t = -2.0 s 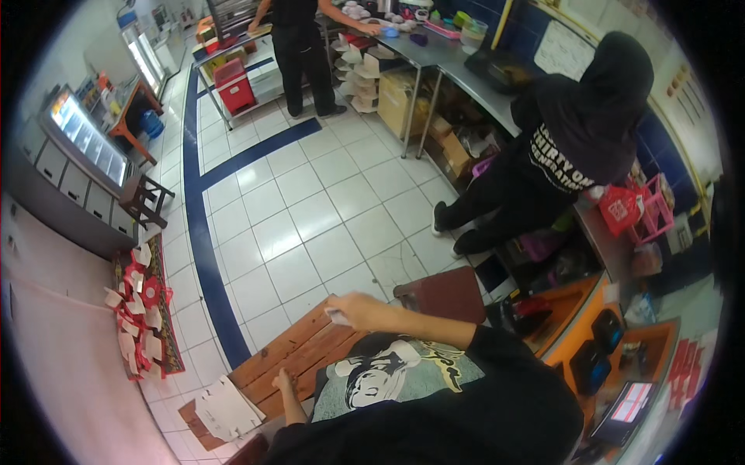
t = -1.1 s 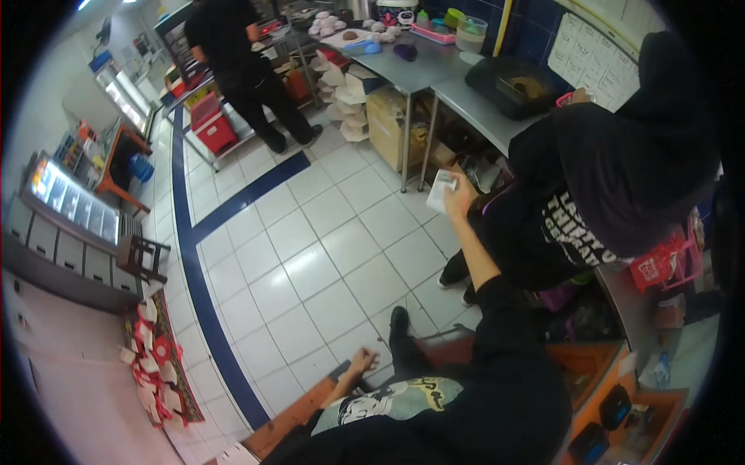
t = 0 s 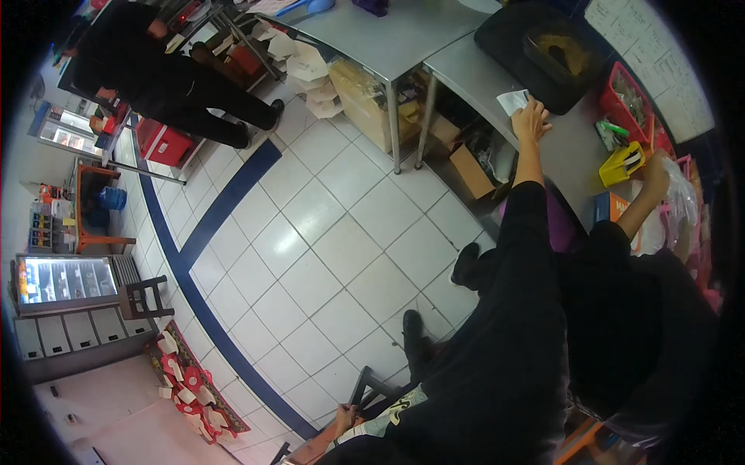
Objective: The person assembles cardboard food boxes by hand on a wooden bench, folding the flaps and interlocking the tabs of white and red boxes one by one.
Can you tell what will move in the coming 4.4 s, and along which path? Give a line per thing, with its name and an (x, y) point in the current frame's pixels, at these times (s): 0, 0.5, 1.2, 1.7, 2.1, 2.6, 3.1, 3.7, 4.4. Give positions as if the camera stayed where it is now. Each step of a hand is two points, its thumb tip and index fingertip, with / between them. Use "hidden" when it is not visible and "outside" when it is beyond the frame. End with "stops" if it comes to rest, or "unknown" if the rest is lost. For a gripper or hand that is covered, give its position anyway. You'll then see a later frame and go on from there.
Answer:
small white packet: (513, 102) (525, 108) (532, 107) hidden hidden hidden hidden hidden hidden
left hand: (356, 404)/(350, 407) (355, 408)/(350, 412) (356, 414)/(353, 414) (362, 453)/(355, 451) (410, 455)/(407, 455) (387, 454)/(389, 460) (314, 460)/(316, 460) outside outside
right hand: (523, 108)/(529, 98) (528, 112)/(535, 101) (515, 118)/(540, 109) (347, 437)/(340, 448) (358, 416)/(356, 420) (306, 447)/(303, 448) (291, 456)/(275, 450) outside outside

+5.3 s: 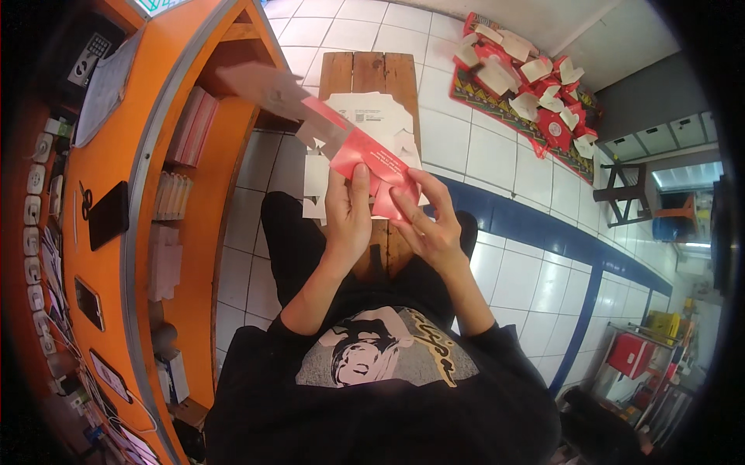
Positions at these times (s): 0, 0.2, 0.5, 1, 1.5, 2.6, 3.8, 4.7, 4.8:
red and white cardboard food box: (355, 149) (362, 153) (393, 218) (381, 262) (385, 246) (398, 275) (387, 187) (353, 184) (353, 185)
left hand: (359, 166)/(367, 155) (379, 181)/(376, 161) (379, 266)/(386, 240) (373, 316)/(378, 308) (367, 243)/(372, 230) (396, 272)/(404, 281) (361, 192)/(364, 174) (386, 227)/(386, 208) (387, 229)/(388, 210)
right hand: (393, 223)/(395, 191) (395, 206)/(406, 178) (412, 222)/(417, 183) (391, 277)/(393, 263) (361, 289)/(371, 245) (411, 248)/(417, 237) (408, 238)/(407, 220) (397, 233)/(412, 190) (397, 234)/(413, 185)

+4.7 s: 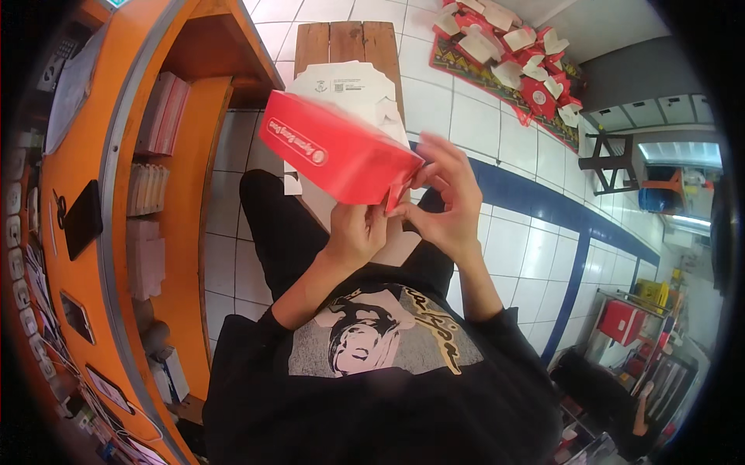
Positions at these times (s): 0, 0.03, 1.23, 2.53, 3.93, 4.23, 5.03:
red and white cardboard food box: (346, 157) (345, 157) (384, 180) hidden hidden hidden hidden
red and white cardboard food box: (342, 91) (342, 91) (342, 91) (322, 124) (304, 121) (318, 145) (352, 247)
left hand: (382, 200)/(381, 180) (383, 203)/(384, 182) (349, 145)/(329, 119) (348, 134)/(347, 131) (303, 129)/(313, 120) (333, 158)/(321, 129) (371, 283)/(377, 273)
right hand: (395, 206)/(412, 160) (395, 207)/(411, 155) (429, 170)/(427, 161) (348, 161)/(353, 146) (344, 179)/(340, 147) (356, 178)/(363, 132) (381, 269)/(372, 259)

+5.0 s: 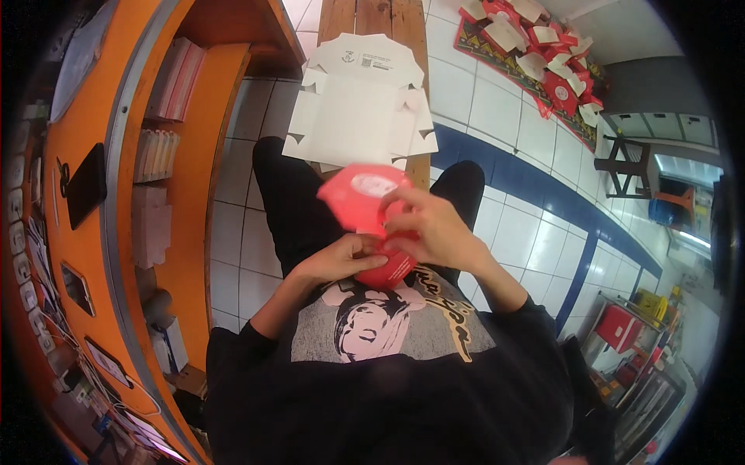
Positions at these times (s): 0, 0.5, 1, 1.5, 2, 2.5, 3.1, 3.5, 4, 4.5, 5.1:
red and white cardboard food box: (375, 223) (387, 209) (454, 162) (426, 212) (428, 235) (426, 165) (408, 122) (382, 143) (398, 113) (418, 153) (618, 9)
left hand: (386, 261)/(392, 251) (383, 234)/(386, 218) (384, 250)/(397, 172) (413, 234)/(418, 218) (413, 230)/(419, 228) (395, 156)/(403, 141) (402, 156)/(391, 118) (409, 177)/(400, 144) (425, 177)/(422, 161) (350, 119)/(322, 78) (302, 100)/(290, 77)
right hand: (398, 248)/(391, 236) (395, 248)/(394, 212) (517, 151)/(506, 128) (445, 200)/(446, 187) (439, 207)/(443, 196) (413, 218)/(432, 183) (430, 194)/(432, 168) (418, 192)/(432, 155) (420, 184)/(442, 130) (439, 193)/(448, 144) (543, 84)/(541, 86)

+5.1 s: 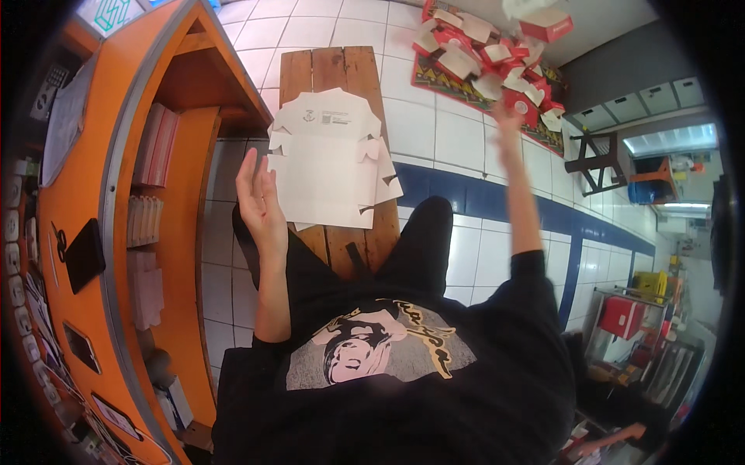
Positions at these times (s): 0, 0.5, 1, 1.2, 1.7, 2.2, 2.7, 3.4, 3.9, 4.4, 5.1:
red and white cardboard food box: (540, 20) (502, 65) stops
red and white cardboard food box: (326, 159) (326, 156) (312, 163) (301, 160) (307, 170) (353, 264) (349, 264) (371, 228) (375, 283) (373, 291) (330, 224)
left hand: (267, 172)/(254, 151) (323, 188)/(313, 173) (291, 153)/(295, 144) (295, 159)/(306, 149) (339, 190)/(335, 167) (358, 298)/(366, 284) (347, 262)/(344, 247) (377, 277)/(375, 251) (381, 276)/(391, 276) (391, 283)/(394, 274) (323, 198)/(324, 176)
right hand: (493, 109)/(493, 110) (367, 183)/(374, 168) (339, 227)/(332, 192) (329, 222)/(321, 190) (345, 206)/(346, 166) (365, 262)/(359, 246) (354, 307)/(349, 257) (439, 185)/(447, 175) (432, 260)/(435, 256) (402, 271)/(402, 259) (376, 258)/(386, 244)

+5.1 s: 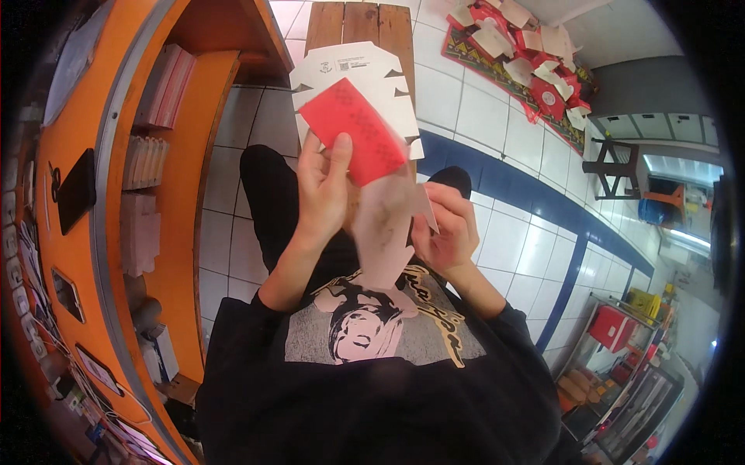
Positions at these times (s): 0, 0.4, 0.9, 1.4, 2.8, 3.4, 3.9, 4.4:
red and white cardboard food box: (367, 157) (366, 143) (374, 137) (416, 127) hidden hidden hidden hidden
stack of flat cardboard box blanks: (359, 93) (359, 93) (359, 93) (359, 93) (352, 109) (366, 133) (363, 132) (355, 127)
left hand: (350, 139)/(353, 117) (375, 176)/(373, 143) (408, 212)/(411, 186) (419, 196)/(395, 150) (305, 135)/(294, 135) (305, 122)/(297, 110) (334, 152)/(330, 150) (334, 157)/(339, 158)
right hand: (398, 213)/(415, 198) (409, 207)/(404, 184) (406, 193)/(429, 134) (456, 185)/(459, 143) (394, 126)/(414, 119) (411, 127)/(412, 118) (410, 135)/(414, 130) (386, 146)/(401, 133)

